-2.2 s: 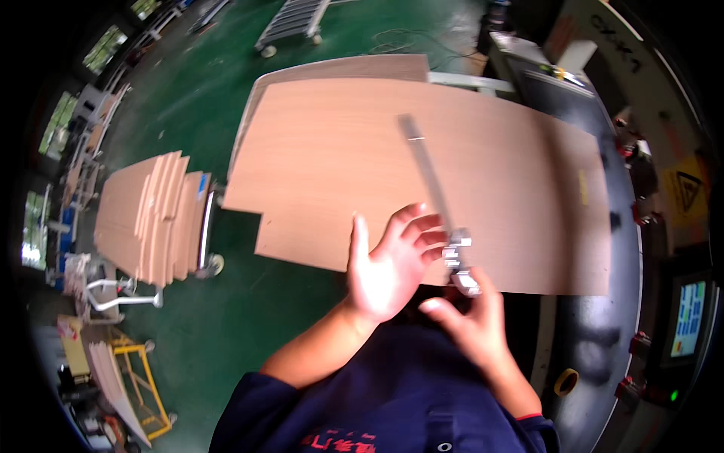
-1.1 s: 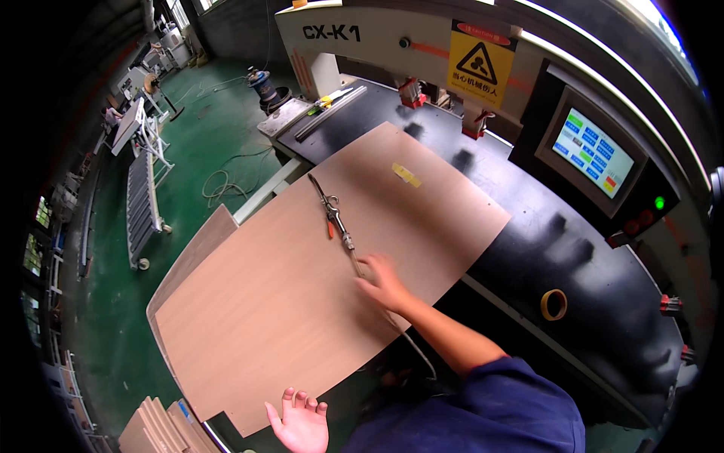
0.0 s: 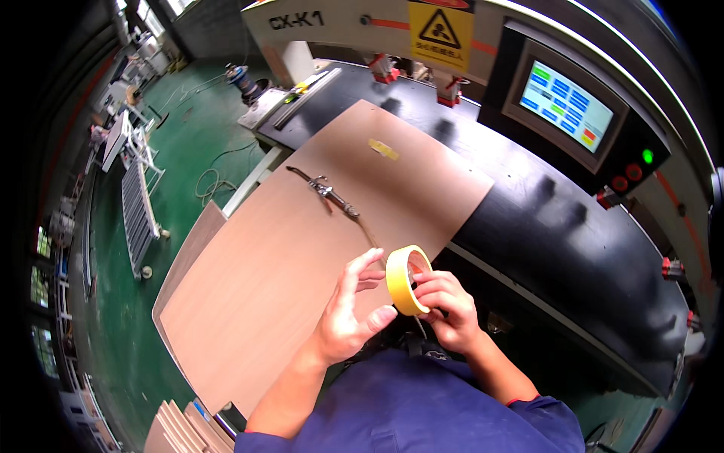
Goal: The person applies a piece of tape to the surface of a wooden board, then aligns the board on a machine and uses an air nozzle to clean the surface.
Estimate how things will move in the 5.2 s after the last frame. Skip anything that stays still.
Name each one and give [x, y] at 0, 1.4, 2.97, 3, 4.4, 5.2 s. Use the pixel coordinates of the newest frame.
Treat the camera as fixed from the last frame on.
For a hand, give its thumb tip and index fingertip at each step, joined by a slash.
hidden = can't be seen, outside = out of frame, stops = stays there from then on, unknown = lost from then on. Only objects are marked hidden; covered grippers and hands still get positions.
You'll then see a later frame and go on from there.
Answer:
yellow tape roll: [408, 280] [334, 301] [331, 331] [331, 331] [331, 322] [329, 324]
left hand: [394, 312]/[373, 252] [352, 327]/[325, 270] [330, 326]/[330, 313] [331, 326]/[330, 312] [324, 317]/[325, 307] [330, 327]/[329, 316]
right hand: [419, 312]/[419, 304] [352, 321]/[366, 263] [347, 345]/[348, 293] [347, 345]/[348, 293] [342, 339]/[344, 288] [345, 341]/[345, 294]

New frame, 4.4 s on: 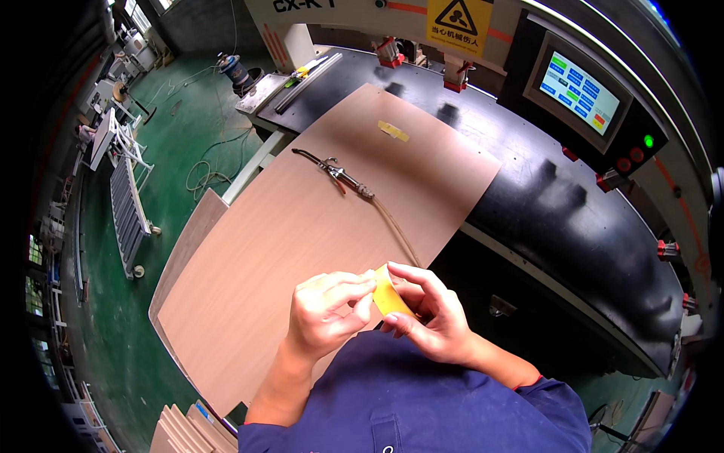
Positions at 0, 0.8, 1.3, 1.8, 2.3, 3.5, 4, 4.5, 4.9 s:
yellow tape roll: [393, 296] [392, 299] [393, 304] [395, 308] [395, 307] [391, 319] [390, 316] [386, 299] [389, 282]
left hand: [363, 297]/[366, 285] [371, 307]/[371, 295] [367, 308]/[368, 300] [372, 313]/[374, 303] [377, 315]/[376, 307] [367, 313]/[358, 313] [342, 279]/[336, 282] [317, 247]/[319, 253] [313, 244]/[320, 232]
right hand: [390, 317]/[390, 262] [393, 320]/[391, 268] [392, 324]/[389, 273] [395, 327]/[391, 277] [393, 326]/[389, 277] [389, 334]/[377, 288] [391, 330]/[380, 282] [409, 332]/[390, 286] [408, 313]/[398, 294]

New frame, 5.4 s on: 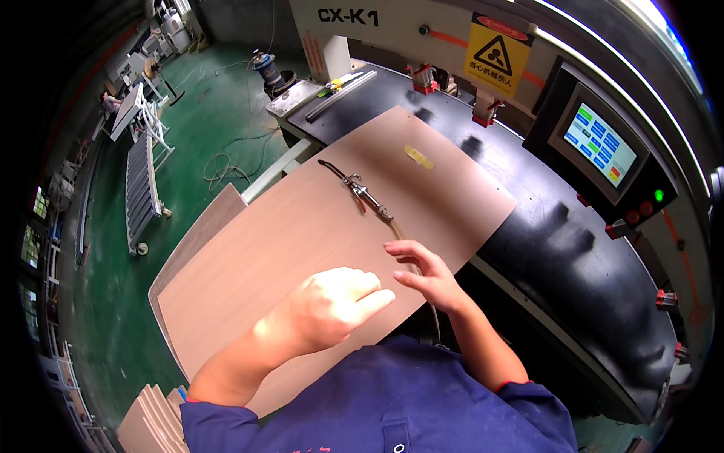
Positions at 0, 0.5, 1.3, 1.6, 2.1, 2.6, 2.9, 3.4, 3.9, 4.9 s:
yellow tape roll: [392, 317] [382, 331] [402, 299] [410, 299] [410, 301] [409, 307] [409, 304] [413, 303] [430, 296] [539, 261]
short strip of yellow tape: hidden hidden hidden hidden hidden hidden hidden [381, 332] [376, 321] [366, 270]
left hand: [359, 306]/[385, 295] [356, 309]/[378, 300] [371, 318]/[372, 286] [372, 315]/[380, 296] [368, 317]/[377, 304] [379, 315]/[377, 310] [380, 315]/[379, 311] [385, 312]/[388, 314] [376, 302]/[379, 305] [373, 282]/[360, 256]
right hand: [396, 275]/[389, 251] [375, 286]/[356, 306] [409, 328]/[413, 316] [417, 331]/[425, 322] [413, 332]/[425, 323] [415, 336]/[425, 326] [413, 336]/[423, 327] [420, 332]/[420, 325] [438, 323]/[446, 315] [383, 276]/[372, 278]

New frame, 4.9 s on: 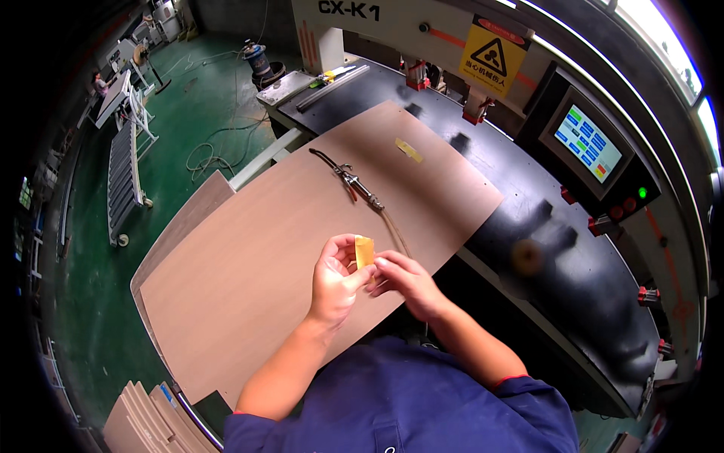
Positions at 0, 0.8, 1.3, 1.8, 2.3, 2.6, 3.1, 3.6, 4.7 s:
short strip of yellow tape: [364, 254] [349, 241] [396, 174] [406, 147] [407, 144] [408, 145] [403, 145] [405, 145] [412, 150]
left hand: [372, 266]/[359, 240] [342, 238]/[329, 230] [382, 180]/[379, 181] [393, 157]/[390, 157] [399, 159]/[395, 156] [398, 159]/[394, 155] [392, 160]/[389, 159] [389, 177]/[398, 163] [330, 253]/[330, 242]
right hand: [381, 261]/[369, 263] [360, 260]/[359, 253] [405, 187]/[407, 190] [414, 154]/[416, 152] [416, 154]/[417, 145] [425, 152]/[430, 143] [408, 166]/[405, 154] [416, 158]/[421, 145] [396, 177]/[395, 154]

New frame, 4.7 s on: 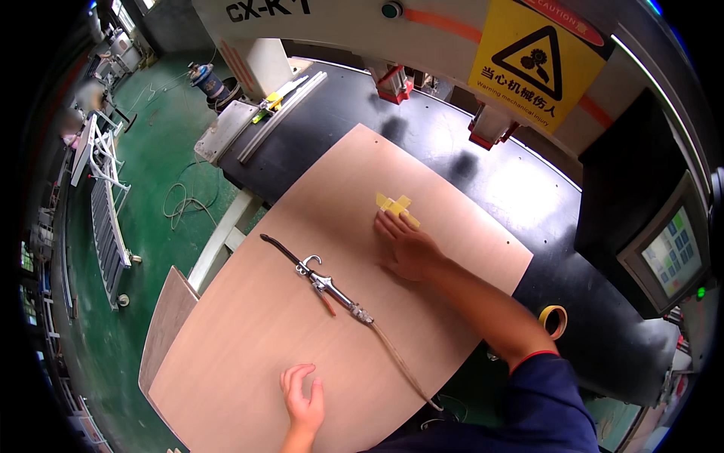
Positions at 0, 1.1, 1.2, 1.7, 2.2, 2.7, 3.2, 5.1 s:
metal air blow gun with hose: [324, 284] [313, 300] [334, 299] [400, 395] [389, 371] [409, 415] [515, 393] [592, 360]
yellow tape roll: [552, 322] [552, 322] [552, 322] [552, 322] [552, 322] [552, 322] [552, 322] [578, 361]
left hand: [317, 382]/[312, 371] outside outside outside/[289, 452] outside/[353, 442] [409, 404]/[414, 403] [489, 406]/[484, 395] [388, 390]/[400, 389]
right hand: [382, 251]/[377, 218] [430, 353]/[437, 342] [441, 357]/[444, 352] [495, 421]/[488, 425] [453, 394]/[453, 390] [480, 446]/[478, 437] [511, 401]/[511, 392] [572, 369]/[587, 354]

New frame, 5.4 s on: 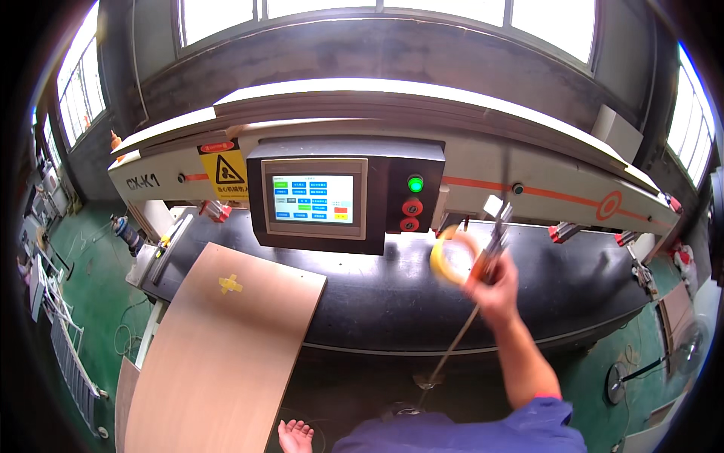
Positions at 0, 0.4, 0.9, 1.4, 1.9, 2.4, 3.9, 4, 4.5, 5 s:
metal air blow gun with hose: [494, 243] [480, 60] [495, 85] [342, 329] [349, 280] [352, 298] [334, 393] [319, 387] [338, 433] outside
yellow tape roll: [456, 256] [465, 89] stops
large notched wooden board: [224, 351] [224, 351] [224, 351] [211, 379] [228, 400] [217, 406] outside outside outside outside
left hand: [281, 420]/[294, 422] [284, 425]/[297, 426] [283, 433]/[295, 431] [269, 415]/[280, 402] [292, 441]/[301, 427] [274, 452]/[285, 445] outside outside outside unknown
right hand: [462, 282]/[483, 268] [466, 90]/[485, 83] [481, 136]/[490, 137] [358, 347]/[361, 336] [354, 301]/[359, 297] [363, 319]/[365, 314] [344, 409]/[347, 401] [330, 403]/[334, 395] [354, 445]/[362, 438] outside

